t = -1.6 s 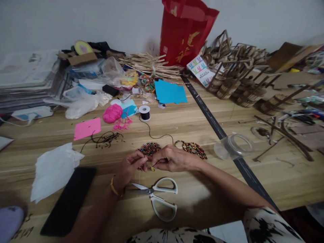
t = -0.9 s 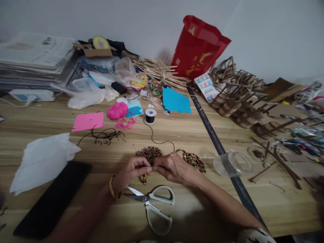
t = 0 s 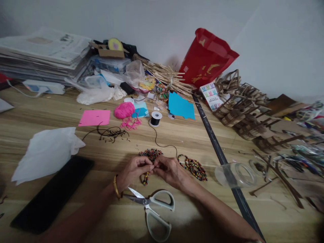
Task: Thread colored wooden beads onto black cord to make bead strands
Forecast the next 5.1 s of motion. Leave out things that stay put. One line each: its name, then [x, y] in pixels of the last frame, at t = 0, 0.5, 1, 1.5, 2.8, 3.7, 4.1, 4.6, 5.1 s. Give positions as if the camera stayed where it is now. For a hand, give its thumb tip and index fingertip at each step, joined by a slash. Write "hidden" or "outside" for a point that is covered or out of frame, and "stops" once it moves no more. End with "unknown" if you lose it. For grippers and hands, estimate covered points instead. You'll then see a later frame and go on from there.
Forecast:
colored bead strand on black cord: [145, 180] [146, 178] [147, 175] [149, 169] [145, 181] [148, 180] [149, 180] [149, 178] [154, 175]
left hand: [156, 167]/[153, 170] [154, 165]/[152, 168] [151, 160]/[150, 164] [139, 148]/[138, 148] [157, 171]/[155, 172] [158, 170]/[155, 172] [158, 168]/[154, 170] [155, 164]/[154, 166] [146, 156]/[144, 157]
right hand: [155, 170]/[155, 169] [158, 166]/[154, 168] [163, 167]/[159, 170] [169, 168]/[165, 172] [159, 171]/[158, 173] [157, 173]/[157, 169] [159, 169]/[158, 171] [165, 167]/[162, 171] [172, 173]/[167, 177]

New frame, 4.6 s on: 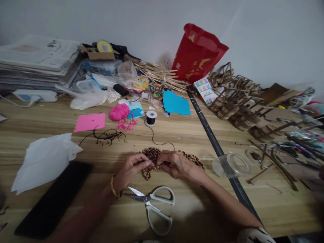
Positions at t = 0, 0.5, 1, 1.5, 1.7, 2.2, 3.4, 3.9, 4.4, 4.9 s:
colored bead strand on black cord: [147, 176] [151, 172] [153, 178] [149, 181] [147, 182] [145, 184] [145, 183] [145, 184] [149, 182] [149, 180]
left hand: [152, 162]/[151, 164] [143, 155]/[141, 156] [146, 158]/[144, 160] [155, 170]/[151, 170] [157, 171]/[152, 170] [156, 169]/[151, 170] [157, 171]/[151, 170] [157, 170]/[151, 170] [151, 164]/[146, 164] [152, 164]/[146, 163]
right hand: [162, 164]/[159, 168] [168, 169]/[164, 173] [168, 171]/[164, 175] [159, 168]/[156, 170] [157, 169]/[155, 170] [160, 166]/[156, 163] [158, 169]/[156, 173] [158, 169]/[155, 173] [165, 168]/[163, 174] [165, 167]/[163, 170]

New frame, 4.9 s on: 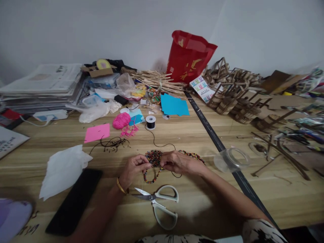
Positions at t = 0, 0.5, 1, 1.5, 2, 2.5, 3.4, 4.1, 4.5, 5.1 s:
colored bead strand on black cord: [151, 180] [153, 179] [151, 181] [151, 181] [152, 181] [152, 178] [157, 177] [157, 177] [159, 177] [160, 177]
left hand: [153, 165]/[148, 165] [153, 167]/[152, 164] [155, 169]/[154, 169] [157, 170]/[154, 171] [158, 171]/[155, 173] [155, 166]/[154, 169] [159, 169]/[155, 172] [157, 167]/[154, 170] [158, 169]/[155, 171] [159, 170]/[155, 171]
right hand: [165, 167]/[164, 170] [164, 166]/[161, 169] [157, 171]/[154, 171] [157, 169]/[154, 168] [157, 169]/[155, 169] [159, 168]/[158, 167] [159, 169]/[159, 172] stops

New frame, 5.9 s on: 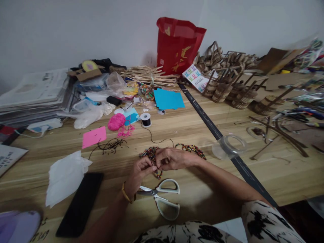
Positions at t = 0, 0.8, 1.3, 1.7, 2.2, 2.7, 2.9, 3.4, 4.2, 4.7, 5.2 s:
colored bead strand on black cord: [158, 174] [159, 173] [159, 172] [158, 171] [157, 165] [154, 169] [153, 172] [149, 181] [149, 178] stops
left hand: [157, 167]/[153, 169] [155, 168]/[155, 175] [152, 167]/[155, 171] [152, 167]/[154, 171] [153, 167]/[153, 171] [151, 162]/[148, 164] [152, 162]/[147, 164] [155, 168]/[151, 167] [155, 165]/[152, 167] [155, 166]/[154, 170] [155, 166]/[153, 170]
right hand: [161, 169]/[160, 171] [157, 163]/[156, 166] [158, 164]/[158, 165] [156, 165]/[156, 165] [159, 160]/[159, 160] [158, 159]/[158, 161] [158, 160]/[159, 162] [154, 168]/[152, 171] [155, 163]/[156, 165] [155, 163]/[156, 166] [162, 160]/[161, 158]

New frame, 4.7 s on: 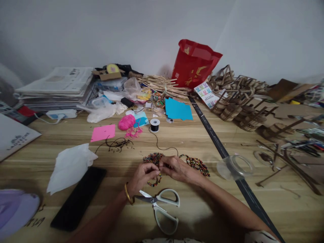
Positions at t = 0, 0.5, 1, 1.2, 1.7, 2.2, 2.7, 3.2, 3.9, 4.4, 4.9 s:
right hand: [161, 169]/[162, 172] [168, 167]/[167, 165] [161, 170]/[160, 172] [161, 170]/[160, 173] [159, 170]/[160, 172] [158, 168]/[161, 169] [161, 173]/[162, 174] [162, 174]/[162, 174] [160, 172]/[160, 170] [162, 170]/[160, 170] [162, 172]/[162, 172]

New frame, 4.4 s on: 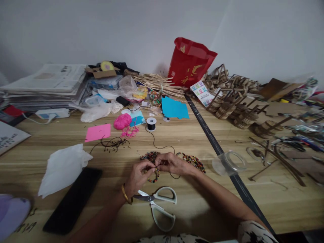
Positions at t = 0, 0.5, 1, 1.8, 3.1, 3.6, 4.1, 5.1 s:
colored bead strand on black cord: [153, 178] [154, 179] [155, 178] [156, 177] [157, 179] [156, 179] [152, 185] [154, 179]
left hand: [155, 169]/[155, 170] [154, 169]/[156, 170] [157, 171]/[157, 172] [153, 174]/[153, 179] [158, 173]/[158, 174] [158, 173]/[156, 174] [157, 175]/[158, 176] [157, 170]/[156, 172]
right hand: [158, 169]/[157, 168] [159, 171]/[159, 171] [159, 170]/[158, 170] [163, 171]/[161, 172] [161, 171]/[160, 172] [157, 166]/[164, 169] [155, 163]/[161, 172] [156, 163]/[157, 157]

